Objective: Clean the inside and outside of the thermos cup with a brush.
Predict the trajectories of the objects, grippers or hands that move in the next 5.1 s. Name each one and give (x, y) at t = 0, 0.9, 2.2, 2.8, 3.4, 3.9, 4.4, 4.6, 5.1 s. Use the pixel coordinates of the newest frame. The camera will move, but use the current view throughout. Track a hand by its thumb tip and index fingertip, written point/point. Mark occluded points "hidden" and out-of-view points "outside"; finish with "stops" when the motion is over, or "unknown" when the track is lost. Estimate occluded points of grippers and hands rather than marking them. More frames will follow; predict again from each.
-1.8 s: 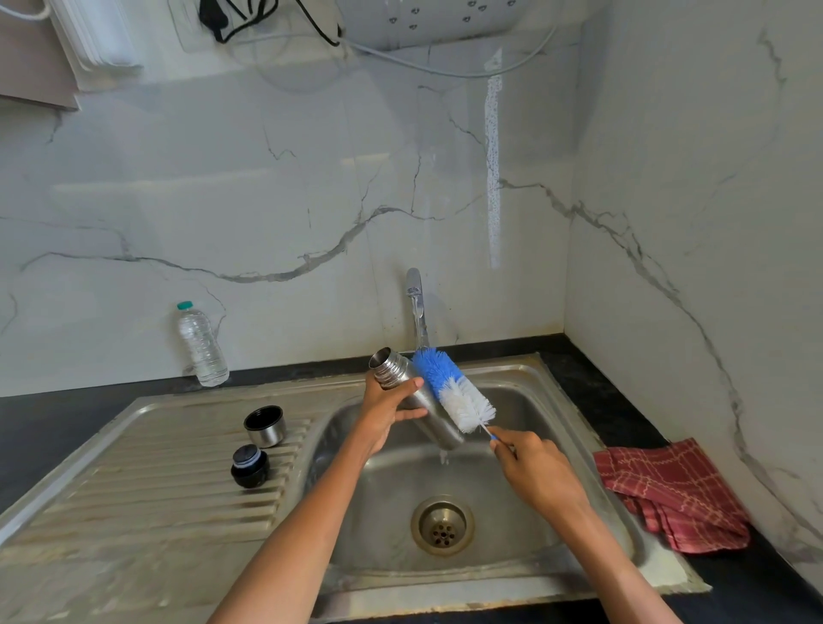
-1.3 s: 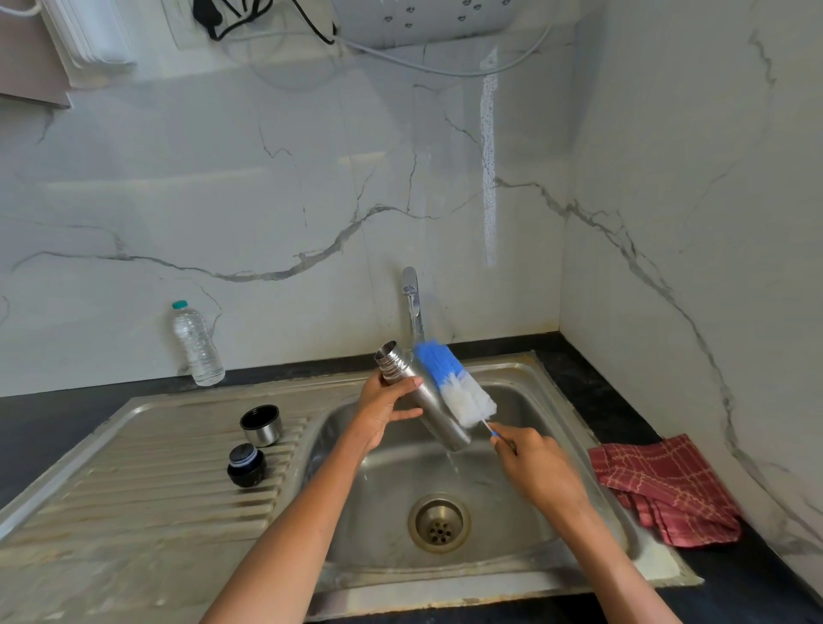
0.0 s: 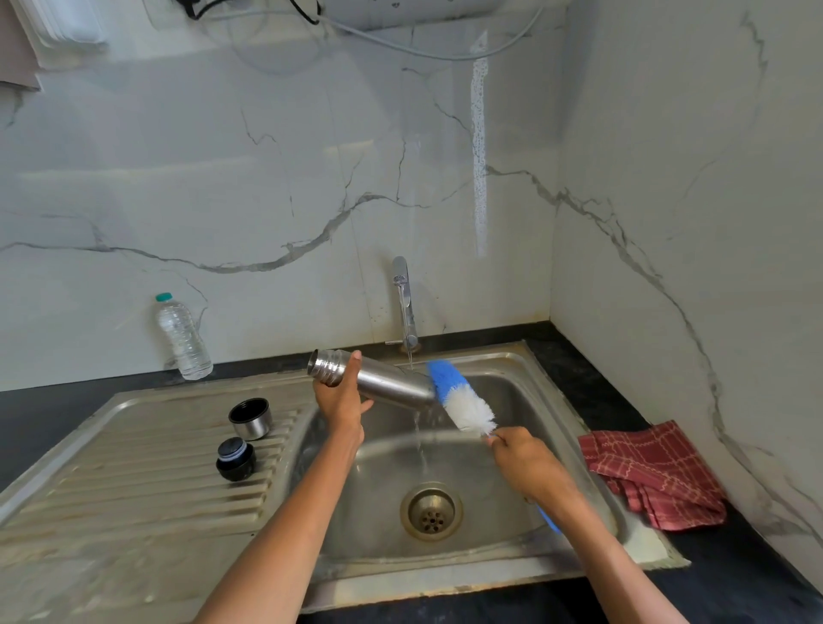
stainless steel thermos body: (375, 380) (363, 374) (358, 413) (343, 408) (363, 417) (372, 419) (368, 421) (386, 435) (354, 409)
blue and white bottle brush: (460, 398) (434, 428) (431, 363) (426, 377) (427, 361) (444, 386) (439, 394) (438, 382) (447, 386)
left hand: (359, 359)/(339, 365) (350, 348)/(329, 352) (422, 401)/(397, 372) (410, 399)/(385, 383) (407, 379)/(391, 379) (417, 383)/(396, 377) (422, 399)/(409, 382) (439, 413)/(428, 396) (410, 415)/(389, 391)
right hand: (493, 437)/(488, 453) (479, 449)/(465, 459) (485, 419)/(473, 405) (484, 426)/(471, 419) (482, 419)/(470, 419) (488, 433)/(465, 439) (481, 430)/(462, 436) (479, 422)/(462, 426) (488, 431)/(477, 442)

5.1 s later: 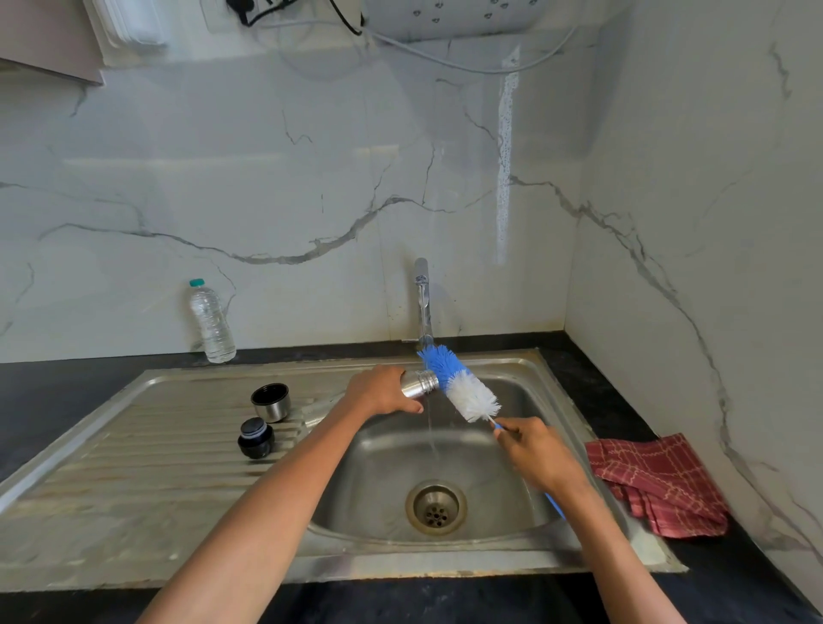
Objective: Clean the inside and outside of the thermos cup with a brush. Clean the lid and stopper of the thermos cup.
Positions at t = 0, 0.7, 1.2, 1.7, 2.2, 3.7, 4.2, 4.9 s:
stainless steel thermos body: (369, 400) (372, 391) (372, 393) (357, 391) (344, 354) (310, 324) (152, 359) (136, 398)
blue and white bottle brush: (460, 383) (453, 380) (448, 381) (471, 412) (482, 393) (450, 394) (281, 361) (254, 382)
left hand: (422, 409)/(403, 386) (409, 419)/(410, 379) (410, 420)/(412, 380) (408, 395)/(382, 372) (370, 387)/(386, 358) (287, 368)/(338, 356) (142, 402)/(197, 385) (128, 442)/(178, 419)
right hand: (497, 429)/(487, 439) (498, 422)/(492, 424) (487, 412)/(487, 410) (504, 449)/(500, 470) (506, 444)/(498, 446) (494, 489)/(478, 481) (327, 424)/(318, 421) (298, 439)/(289, 436)

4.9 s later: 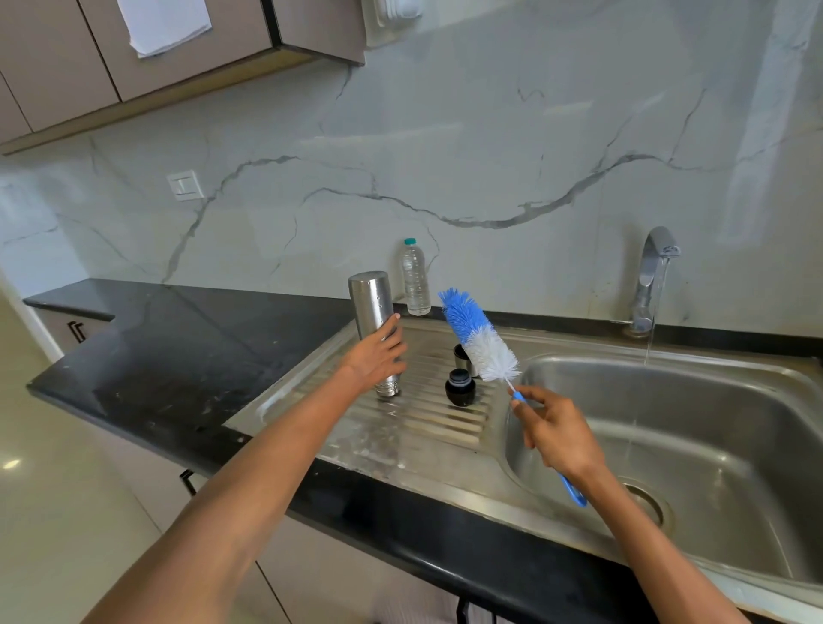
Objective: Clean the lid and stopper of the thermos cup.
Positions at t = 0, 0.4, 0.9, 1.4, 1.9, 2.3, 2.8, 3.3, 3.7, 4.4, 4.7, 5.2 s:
stainless steel thermos body: (377, 332) (377, 332) (378, 331) (382, 326) (382, 326) (388, 336) (374, 317) (394, 316) stops
blue and white bottle brush: (480, 336) (479, 342) (492, 347) (531, 337) (548, 338) (533, 332) (526, 330) (517, 339) (516, 339) (513, 345) (519, 343) (534, 351)
left hand: (365, 366)/(397, 356) (367, 366)/(405, 349) (368, 371)/(414, 352) (456, 357)/(434, 342) (470, 359)/(424, 341) (407, 353)/(373, 352) (383, 326)/(380, 333) (418, 352)/(386, 329) (420, 353)/(388, 327) (418, 346)/(378, 328) (404, 347)/(397, 351) (483, 396)/(455, 382)
right hand: (516, 397)/(508, 392) (518, 401)/(509, 399) (529, 402)/(519, 398) (564, 398)/(556, 391) (585, 401)/(577, 389) (574, 400)/(565, 389) (569, 399)/(558, 389) (559, 401)/(550, 393) (560, 401)/(551, 393) (556, 403)/(547, 399) (561, 403)/(551, 395) (573, 411)/(566, 404)

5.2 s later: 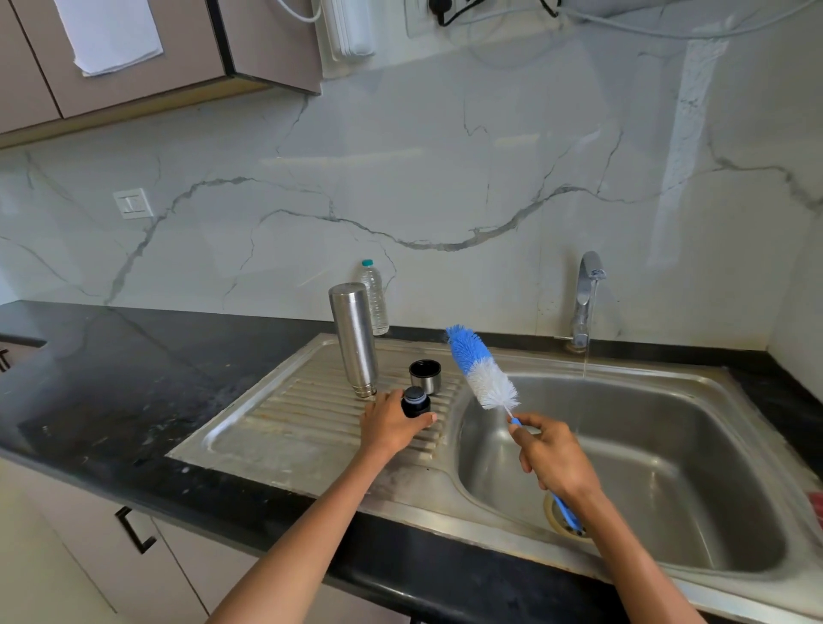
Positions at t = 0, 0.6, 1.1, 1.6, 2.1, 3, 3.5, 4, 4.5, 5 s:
blue and white bottle brush: (481, 368) (539, 360) (678, 428) (644, 394) (610, 378) (621, 377) (610, 364) (610, 383) (609, 391) (613, 381)
black thermos stopper: (415, 403) (465, 358) (544, 380) (573, 377) (570, 376) (583, 379) (578, 376) (572, 364) (568, 370) (561, 371)
left hand: (436, 413)/(410, 401) (483, 361)/(477, 359) (554, 380)/(546, 380) (576, 370)/(572, 374) (583, 380)/(574, 369) (595, 382)/(582, 369) (587, 374)/(575, 370) (574, 369)/(574, 367) (564, 366)/(566, 372) (561, 372)/(553, 366)
right hand: (516, 424)/(511, 417) (633, 443)/(635, 438) (756, 519)/(749, 522) (713, 485)/(696, 454) (674, 463)/(649, 417) (674, 444)/(655, 418) (664, 438)/(644, 404) (650, 442)/(627, 428) (648, 447)/(629, 428) (664, 446)/(647, 425)

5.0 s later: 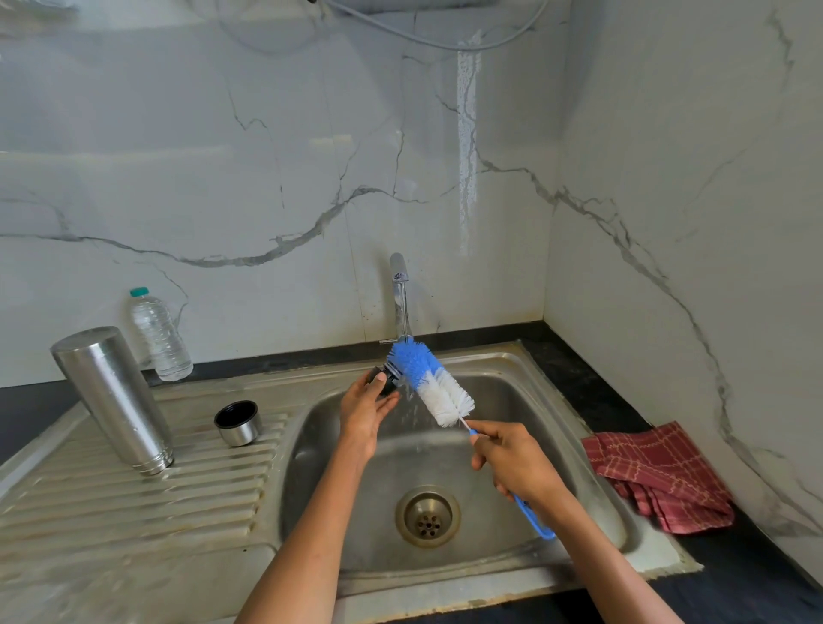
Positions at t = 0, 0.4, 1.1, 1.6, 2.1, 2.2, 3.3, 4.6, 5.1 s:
black thermos stopper: (388, 378) (390, 377) (403, 392) (410, 390) (397, 387) (396, 385) (383, 381) (409, 388) (401, 391)
left hand: (388, 381)/(381, 375) (405, 393)/(389, 369) (406, 413)/(407, 380) (411, 407)/(400, 377) (404, 398)/(389, 383) (398, 395)/(382, 382) (390, 387)/(380, 380) (425, 392)/(408, 378) (398, 378)/(400, 382)

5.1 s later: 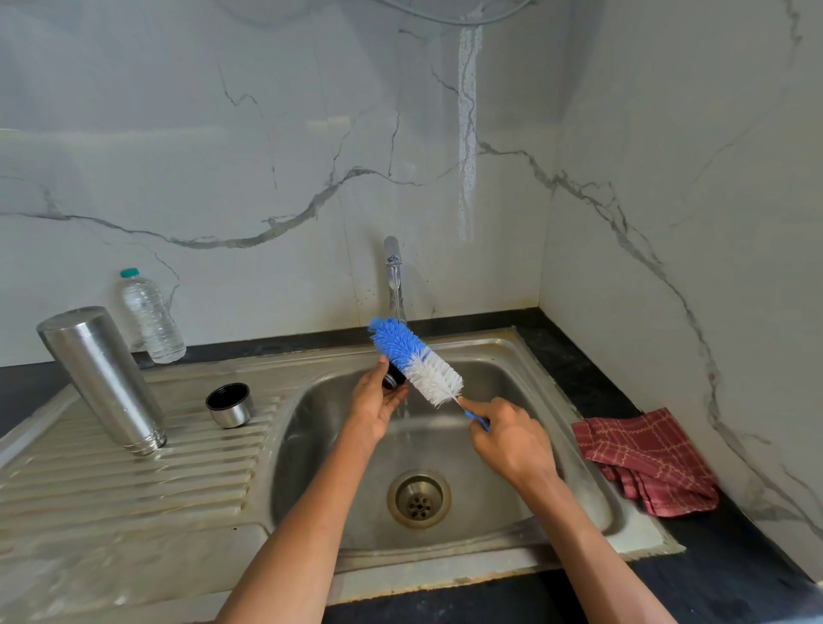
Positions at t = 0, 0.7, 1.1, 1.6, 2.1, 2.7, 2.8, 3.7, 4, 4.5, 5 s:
blue and white bottle brush: (418, 362) (430, 374) (435, 363) (422, 365) (431, 373) (418, 351) (426, 351) (432, 358) (426, 353) (418, 362) (416, 364)
black thermos stopper: (393, 376) (407, 363) (411, 372) (392, 375) (403, 380) (401, 376) (401, 369) (406, 370) (407, 377) (383, 369) (382, 372)
left hand: (391, 362)/(393, 366) (401, 362)/(401, 358) (407, 370)/(406, 368) (409, 388)/(381, 352) (411, 397)/(396, 361) (401, 370)/(401, 367) (398, 368)/(399, 363) (407, 371)/(404, 359) (411, 376)/(408, 367) (381, 365)/(378, 364) (380, 362)/(380, 371)
right hand: (475, 418)/(458, 393) (469, 424)/(452, 403) (474, 416)/(460, 394) (477, 421)/(463, 397) (484, 426)/(466, 409) (472, 415)/(457, 388) (475, 415)/(461, 388) (480, 417)/(465, 390) (478, 413)/(464, 386) (476, 421)/(459, 396) (476, 420)/(459, 396)

